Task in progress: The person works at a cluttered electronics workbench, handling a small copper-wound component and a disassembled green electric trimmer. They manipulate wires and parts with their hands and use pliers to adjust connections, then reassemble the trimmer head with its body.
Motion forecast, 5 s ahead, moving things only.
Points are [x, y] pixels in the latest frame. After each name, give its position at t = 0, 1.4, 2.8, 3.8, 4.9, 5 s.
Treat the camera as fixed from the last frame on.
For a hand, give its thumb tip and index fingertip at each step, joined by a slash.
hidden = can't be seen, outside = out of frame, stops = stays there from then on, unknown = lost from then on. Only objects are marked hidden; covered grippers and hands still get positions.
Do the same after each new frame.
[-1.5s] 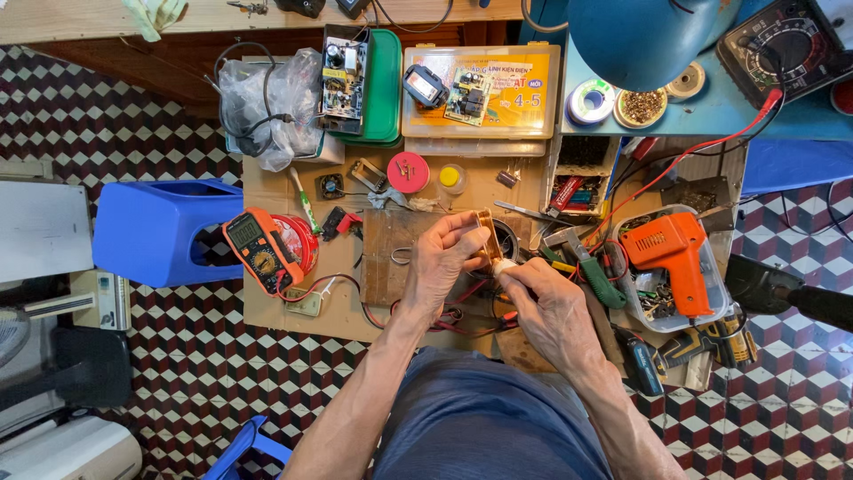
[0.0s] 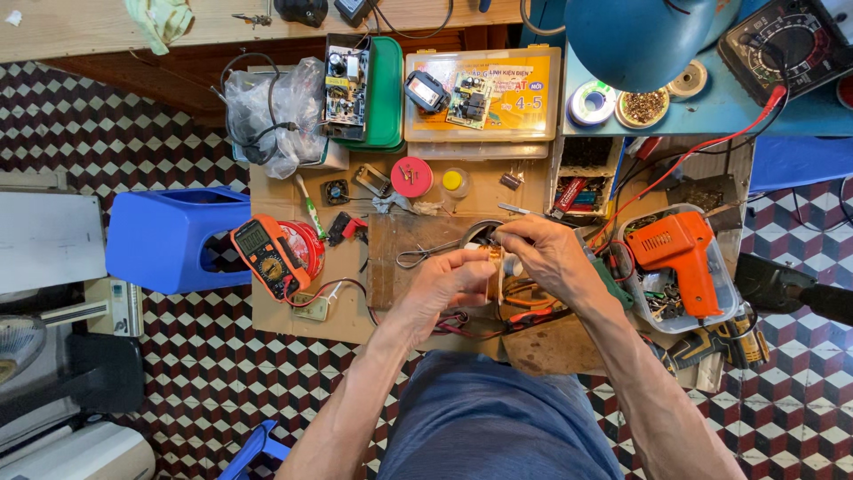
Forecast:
small copper-wound transformer bobbin: [494, 276] [488, 238] [488, 273] [474, 246] [485, 244] [487, 243]
left hand: [486, 266]/[496, 262] [494, 251]/[480, 222] [489, 276]/[481, 250] [476, 260]/[467, 227] [483, 246]/[472, 223] [481, 242]/[475, 224]
right hand: [505, 240]/[499, 232] [511, 272]/[511, 265] [507, 242]/[505, 232] [521, 264]/[520, 255] [510, 282]/[505, 274] [509, 279]/[505, 272]

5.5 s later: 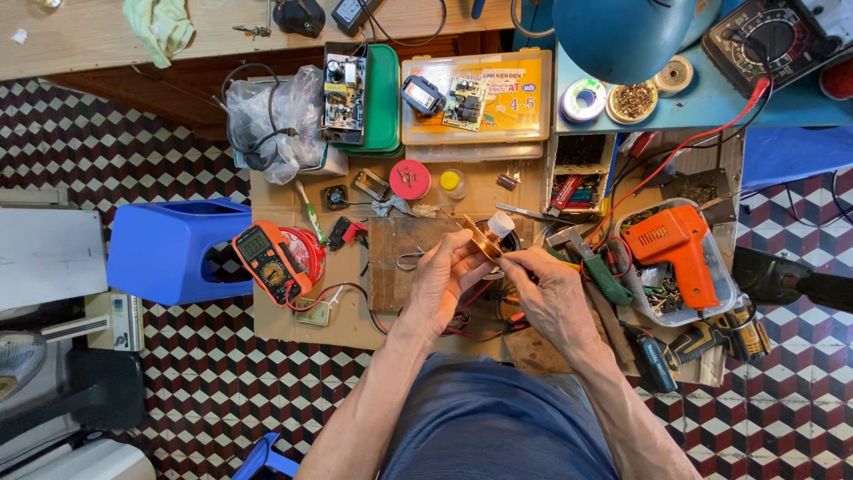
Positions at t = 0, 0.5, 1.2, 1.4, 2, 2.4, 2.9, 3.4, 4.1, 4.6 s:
small copper-wound transformer bobbin: [481, 240] [474, 246] [469, 254] [473, 265] [475, 279] [483, 269] [524, 210] [571, 129] [569, 116] [578, 147]
left hand: [461, 232]/[472, 232] [452, 237]/[470, 243] [449, 242]/[479, 248] [449, 247]/[480, 253] [479, 295]/[470, 251] [492, 287]/[475, 249] [544, 229]/[528, 181] [578, 136]/[565, 101] [568, 103]/[556, 90] [568, 133]/[581, 128]
right hand: [508, 264]/[504, 256] [506, 266]/[502, 258] [504, 255]/[494, 249] [505, 248]/[497, 243] [505, 272]/[507, 265] [524, 287]/[522, 277] [583, 255]/[583, 243] [602, 185]/[601, 179] [587, 173]/[581, 171] [576, 176]/[558, 175]

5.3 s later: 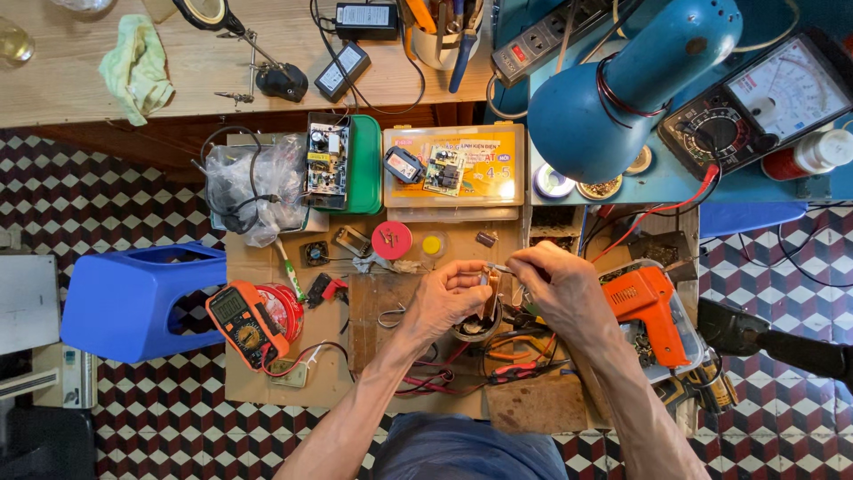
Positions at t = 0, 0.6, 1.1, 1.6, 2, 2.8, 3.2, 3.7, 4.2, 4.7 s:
small copper-wound transformer bobbin: [489, 287] [482, 263] [475, 297] [467, 313] [463, 303] [478, 323] [476, 328] [463, 312] [462, 302] [467, 319]
left hand: [486, 291]/[484, 269] [480, 255]/[477, 237] [469, 297]/[473, 271] [463, 310]/[463, 288] [458, 293]/[456, 274] [471, 322]/[471, 296] [472, 327]/[469, 301] [458, 308]/[452, 287] [450, 295]/[451, 277] [458, 311]/[461, 290]
right hand: [516, 268]/[514, 262] [492, 318]/[489, 311] [484, 281]/[476, 273] [483, 285]/[479, 277] [479, 335]/[478, 325] [486, 293]/[479, 286] [482, 301]/[482, 292] [480, 333]/[481, 325] [480, 360]/[477, 347] [483, 315]/[476, 307]

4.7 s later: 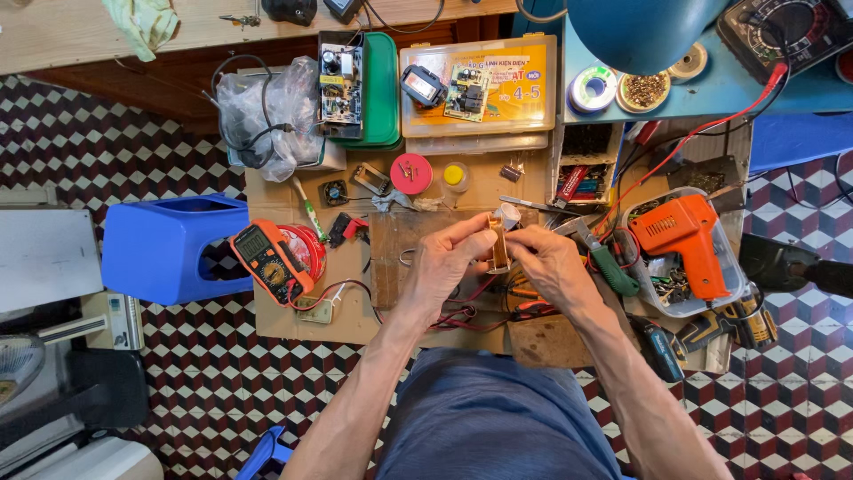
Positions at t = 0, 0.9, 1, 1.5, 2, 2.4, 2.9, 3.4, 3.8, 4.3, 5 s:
small copper-wound transformer bobbin: [496, 245] [490, 250] [488, 245] [488, 240] [494, 244] [485, 237] [488, 241] [481, 273] [479, 297] [465, 333] [453, 443]
left hand: [487, 236]/[488, 217] [485, 247]/[480, 222] [483, 243]/[476, 219] [481, 242]/[473, 210] [484, 239]/[483, 213] [475, 233]/[477, 209] [477, 234]/[480, 211] [466, 260]/[486, 248] [465, 284]/[486, 275] [450, 319]/[479, 305] [446, 443]/[458, 409]
right hand: [511, 245]/[504, 237] [509, 278]/[508, 268] [512, 284]/[509, 274] [510, 293]/[506, 284] [511, 293]/[508, 285] [512, 302]/[508, 296] [508, 298]/[507, 292] [508, 282]/[502, 269] [505, 280]/[501, 270] [510, 320]/[497, 308] [521, 429]/[501, 393]

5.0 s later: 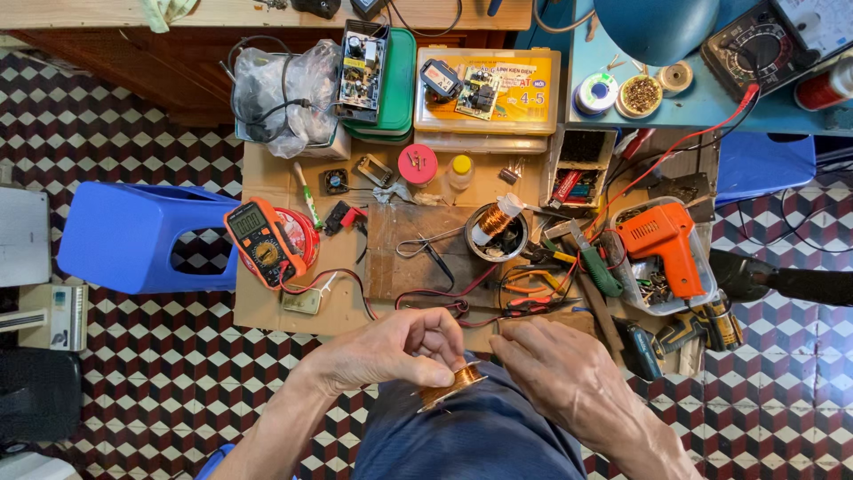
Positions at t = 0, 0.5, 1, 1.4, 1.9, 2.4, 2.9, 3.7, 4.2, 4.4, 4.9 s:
small copper-wound transformer bobbin: [452, 384] [482, 375] [488, 318] [494, 282] [480, 270] [481, 265] [486, 268] [486, 263] [493, 259] stops
left hand: [447, 380]/[456, 356] [480, 374]/[481, 347] [483, 333]/[493, 286] [494, 299]/[493, 260] [488, 281]/[476, 244] [485, 284]/[473, 246] [489, 287]/[477, 246] [492, 281]/[478, 241] [499, 277]/[482, 234] [501, 272]/[483, 232] [502, 268]/[484, 230]
right hand: [513, 377]/[497, 341] [530, 336]/[521, 314] [537, 301]/[537, 285] [532, 325]/[534, 310] [519, 331]/[520, 318] [516, 331]/[516, 318] [523, 323]/[520, 311] [533, 318]/[530, 305] [553, 306]/[535, 307] [559, 294]/[544, 299] [571, 286]/[550, 286]

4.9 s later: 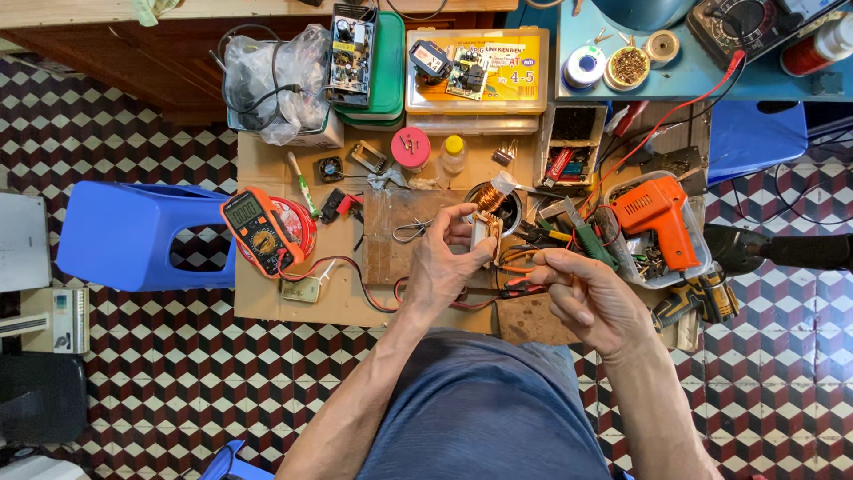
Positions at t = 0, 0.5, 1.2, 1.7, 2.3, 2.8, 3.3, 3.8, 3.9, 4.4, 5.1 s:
small copper-wound transformer bobbin: [486, 236] [488, 237] [506, 251] [499, 252] [498, 250] [491, 194] [492, 178] [501, 162] [504, 155] [508, 147] [511, 147]
left hand: [492, 243]/[473, 208] [490, 236]/[476, 208] [491, 247]/[504, 217] [477, 241]/[503, 223] [481, 239]/[506, 223] [501, 216]/[483, 171] [503, 191]/[497, 154] [507, 172]/[512, 137] [512, 174]/[517, 134] [513, 170]/[516, 131] [519, 163]/[508, 120]
right hand: [560, 258]/[540, 260] [525, 277]/[513, 281] [526, 257]/[512, 256] [526, 238]/[520, 240] [534, 234]/[527, 239] [553, 273]/[546, 281] [605, 258]/[592, 263] [604, 144]/[604, 133] [544, 171]/[543, 167] [535, 156]/[531, 156] [538, 158]/[535, 154]

